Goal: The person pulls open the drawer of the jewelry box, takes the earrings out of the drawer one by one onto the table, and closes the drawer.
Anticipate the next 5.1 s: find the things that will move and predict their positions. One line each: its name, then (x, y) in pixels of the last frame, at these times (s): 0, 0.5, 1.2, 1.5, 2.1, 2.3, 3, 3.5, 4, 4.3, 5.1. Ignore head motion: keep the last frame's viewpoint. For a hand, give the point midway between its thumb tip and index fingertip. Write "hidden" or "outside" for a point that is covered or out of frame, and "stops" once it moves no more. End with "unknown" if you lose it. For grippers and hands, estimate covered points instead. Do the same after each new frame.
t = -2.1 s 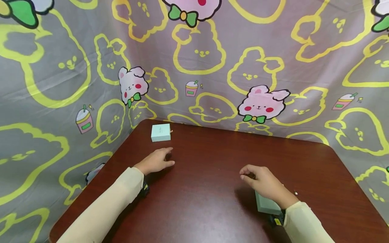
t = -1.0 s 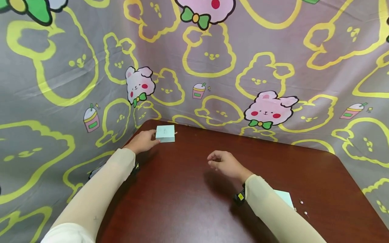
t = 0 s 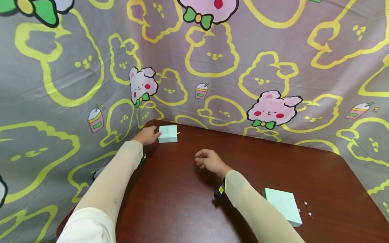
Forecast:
small mint drawer jewelry box: (168, 134) (168, 133) (170, 134) (171, 136) (172, 140) (174, 141) (176, 145) (178, 149) (180, 151) (181, 154) (185, 161)
left hand: (158, 130) (159, 130) (161, 133) (163, 134) (165, 138) (166, 139) (169, 143) (170, 146) (173, 150) (175, 152) (177, 160)
right hand: (195, 159) (192, 158) (191, 158) (191, 158) (189, 155) (187, 153) (185, 147) (186, 150) (188, 153) (189, 155) (193, 163)

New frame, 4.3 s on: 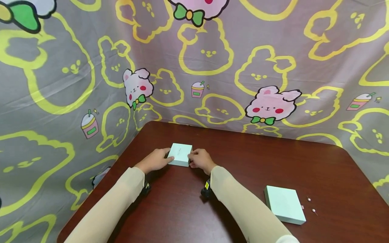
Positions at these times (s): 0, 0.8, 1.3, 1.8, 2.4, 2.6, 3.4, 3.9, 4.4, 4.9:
small mint drawer jewelry box: (180, 155) (183, 162) (185, 165) (187, 169) (189, 172) (190, 174) (194, 179) (195, 182) (196, 185) (197, 187)
left hand: (173, 154) (176, 161) (178, 165) (180, 170) (181, 173) (182, 175) (186, 180) (187, 183) (187, 186) (189, 188)
right hand: (188, 156) (192, 163) (194, 168) (197, 172) (199, 175) (200, 177) (204, 182) (205, 185) (206, 188) (208, 191)

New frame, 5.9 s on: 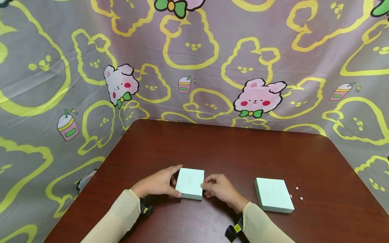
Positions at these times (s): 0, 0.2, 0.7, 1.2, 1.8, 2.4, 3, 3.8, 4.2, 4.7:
right hand: (201, 186) (201, 186) (203, 184) (204, 186) (204, 187) (205, 187) (207, 186) (210, 186) (215, 187) (218, 187)

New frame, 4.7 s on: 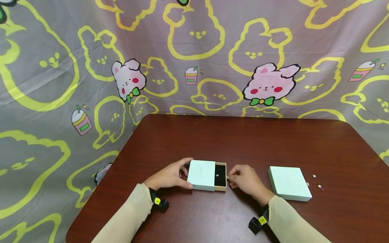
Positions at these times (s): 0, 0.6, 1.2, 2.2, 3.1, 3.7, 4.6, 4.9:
right hand: (229, 179) (230, 179) (233, 178) (233, 178) (233, 173) (225, 171) (220, 177) (219, 178)

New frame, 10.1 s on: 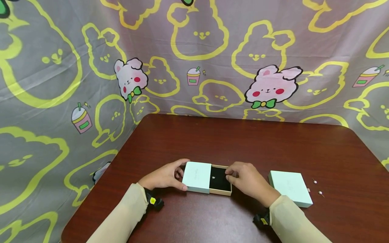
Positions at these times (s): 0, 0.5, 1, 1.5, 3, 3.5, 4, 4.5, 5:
right hand: (226, 177) (229, 175) (230, 175) (232, 174) (238, 174) (239, 175) stops

